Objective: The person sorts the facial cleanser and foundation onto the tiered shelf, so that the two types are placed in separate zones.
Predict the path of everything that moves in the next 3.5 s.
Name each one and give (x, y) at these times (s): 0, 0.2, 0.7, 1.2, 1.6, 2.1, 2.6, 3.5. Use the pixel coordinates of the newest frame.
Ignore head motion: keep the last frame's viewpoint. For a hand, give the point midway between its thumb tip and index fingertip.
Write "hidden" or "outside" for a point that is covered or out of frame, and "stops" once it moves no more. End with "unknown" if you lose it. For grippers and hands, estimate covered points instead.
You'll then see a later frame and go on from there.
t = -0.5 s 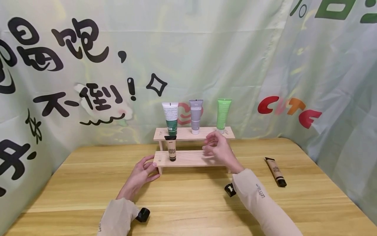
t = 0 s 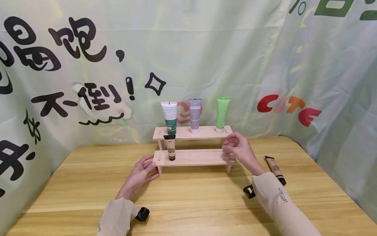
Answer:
beige foundation tube with black cap: (275, 170) (275, 170) (275, 170) (275, 170) (274, 170) (268, 168) (258, 155) (236, 145)
right hand: (228, 144) (235, 145) (258, 146) (278, 154) (283, 162) (273, 165) (264, 153) (243, 142)

